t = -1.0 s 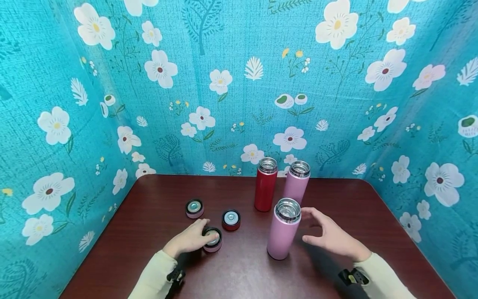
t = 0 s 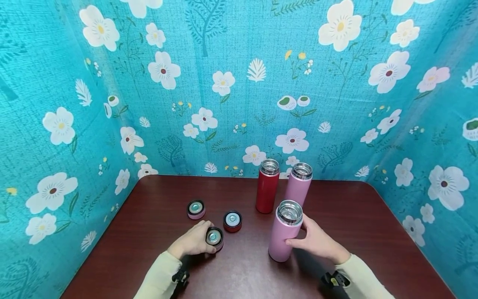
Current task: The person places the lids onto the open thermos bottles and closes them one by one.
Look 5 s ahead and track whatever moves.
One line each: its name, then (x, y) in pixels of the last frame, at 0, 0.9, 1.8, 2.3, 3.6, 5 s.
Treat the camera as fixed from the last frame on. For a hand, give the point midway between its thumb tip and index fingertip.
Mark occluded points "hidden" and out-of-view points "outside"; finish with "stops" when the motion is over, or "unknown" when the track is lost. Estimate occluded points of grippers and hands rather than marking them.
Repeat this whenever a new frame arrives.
pink thermos lid: (214, 238) (229, 217) (235, 206) (238, 206) (248, 202) (264, 202)
left hand: (219, 241) (234, 216) (238, 205) (245, 205) (254, 201) (269, 203)

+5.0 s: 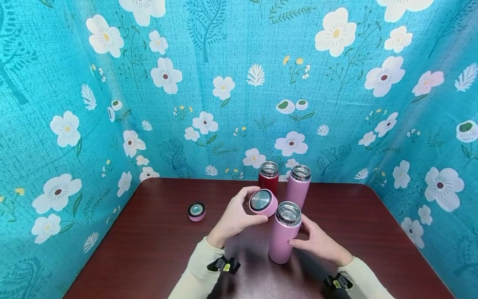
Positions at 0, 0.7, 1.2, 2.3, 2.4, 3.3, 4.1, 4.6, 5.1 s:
pink thermos lid: (263, 203) (276, 204) (283, 205) (290, 209) stops
left hand: (268, 204) (280, 203) (286, 204) (293, 208) stops

